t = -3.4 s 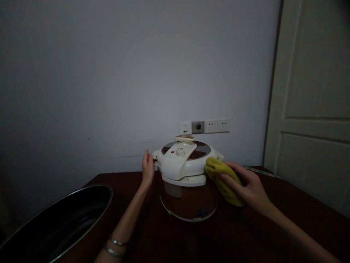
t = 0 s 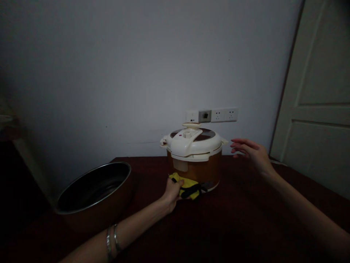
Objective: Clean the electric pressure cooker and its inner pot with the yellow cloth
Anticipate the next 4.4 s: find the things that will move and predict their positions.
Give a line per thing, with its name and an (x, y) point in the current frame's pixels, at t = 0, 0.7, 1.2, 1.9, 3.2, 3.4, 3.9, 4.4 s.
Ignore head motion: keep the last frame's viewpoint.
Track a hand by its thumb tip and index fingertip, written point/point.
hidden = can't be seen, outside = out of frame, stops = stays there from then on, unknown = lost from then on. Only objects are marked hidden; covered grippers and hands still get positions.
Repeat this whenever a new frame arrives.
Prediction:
yellow cloth with black trim: (186, 187) (189, 198) (192, 177) (206, 168) (186, 187) (171, 172) (165, 165) (171, 183)
left hand: (183, 181)/(180, 177) (190, 193)/(187, 190) (192, 173)/(190, 171) (206, 163)/(206, 160) (186, 183)/(186, 182) (170, 164)/(170, 164) (166, 162)/(166, 161) (171, 176)/(170, 178)
right hand: (235, 145)/(233, 142) (202, 213)/(194, 201) (208, 180)/(201, 176) (221, 167)/(213, 163) (200, 194)/(193, 189) (196, 197)/(186, 191) (213, 208)/(201, 202) (214, 208)/(202, 203)

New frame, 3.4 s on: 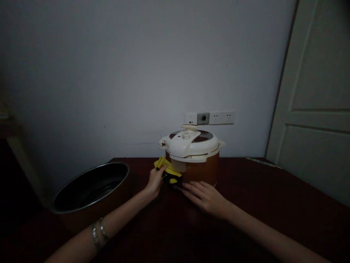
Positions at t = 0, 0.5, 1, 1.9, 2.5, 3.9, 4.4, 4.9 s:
yellow cloth with black trim: (169, 172) (163, 166) (169, 184) (163, 167) (171, 190) hidden hidden hidden
left hand: (168, 165)/(169, 165) (164, 163)/(164, 162) (169, 178)/(168, 179) (163, 164)/(162, 163) (174, 182)/(173, 183) (189, 130)/(188, 134) (195, 125)/(193, 130) (171, 128)/(166, 133)
right hand: (194, 197)/(184, 192) (210, 208)/(198, 203) (211, 209)/(199, 203) (227, 204)/(213, 198) (224, 182)/(214, 175) unknown

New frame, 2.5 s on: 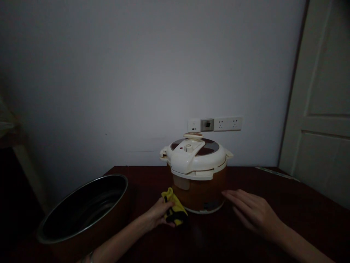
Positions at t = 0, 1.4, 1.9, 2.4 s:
left hand: (177, 199)/(176, 199) (193, 138)/(191, 142) (199, 133)/(197, 138) (173, 136)/(168, 142)

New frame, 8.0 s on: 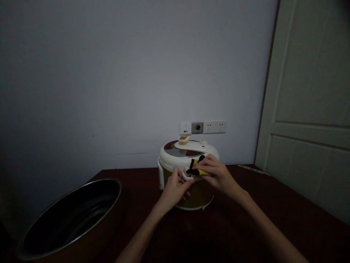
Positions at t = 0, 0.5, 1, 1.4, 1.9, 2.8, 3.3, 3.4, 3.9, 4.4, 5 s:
yellow cloth with black trim: (199, 167) (196, 167) (193, 167) (214, 159) (196, 168) (207, 166) (192, 169) (198, 173) (214, 186) (211, 193) (186, 201)
left hand: (193, 180)/(183, 177) (194, 179)/(185, 177) (194, 180)/(186, 176) (195, 179)/(185, 178) (195, 180)/(185, 178) (194, 181)/(184, 179) (188, 180)/(185, 186) (188, 180)/(186, 186) (189, 180)/(185, 185) (190, 180)/(184, 184) (163, 162)/(163, 159)
right hand: (198, 174)/(190, 170) (198, 172)/(192, 170) (193, 175)/(186, 171) (208, 164)/(206, 163) (191, 173)/(188, 164) (202, 172)/(200, 165) (190, 179)/(185, 172) (198, 181)/(192, 172) (214, 182)/(214, 175) (213, 192)/(211, 183) (181, 212)/(175, 207)

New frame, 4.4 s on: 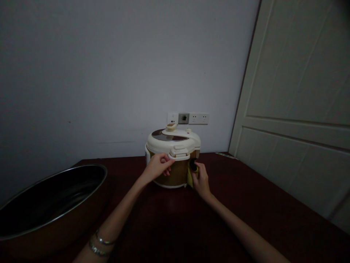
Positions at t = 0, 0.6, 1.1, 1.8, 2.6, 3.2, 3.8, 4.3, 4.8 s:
yellow cloth with black trim: (192, 173) (170, 181) (162, 175) (170, 173) (174, 184) (179, 182) (157, 157) (163, 184) (167, 166)
left hand: (175, 160)/(170, 164) (150, 146)/(150, 143) (148, 148)/(150, 141) (147, 148)/(150, 141) (149, 150)/(150, 141) (149, 150)/(150, 141) (142, 148)/(149, 142) (142, 147)/(148, 143) (156, 153)/(161, 144)
right hand: (194, 171)/(192, 164) (166, 189)/(160, 186) (152, 184)/(148, 180) (170, 182)/(160, 180) (166, 196)/(162, 198) (181, 191)/(172, 190) (148, 165)/(145, 161) (154, 193)/(150, 191) (167, 158)/(165, 151)

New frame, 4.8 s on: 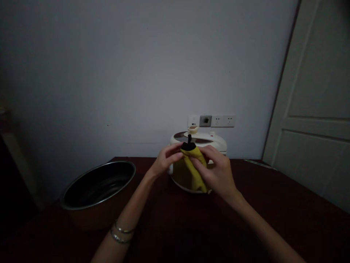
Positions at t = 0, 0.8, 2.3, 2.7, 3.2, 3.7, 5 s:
yellow cloth with black trim: (194, 167) (176, 150) (172, 163) (177, 182) (224, 176) (234, 197) (210, 197)
left hand: (182, 153)/(186, 145) (177, 159)/(181, 149) (177, 170)/(173, 163) (180, 181)/(181, 180) (218, 177)/(218, 171) (227, 191)/(231, 189) (172, 147)/(171, 145)
right hand: (194, 158)/(191, 152) (249, 135)/(243, 129) (245, 139)/(235, 135) (237, 141)/(228, 137) (242, 142)/(233, 138) (228, 180)/(224, 183) (211, 193)/(212, 187)

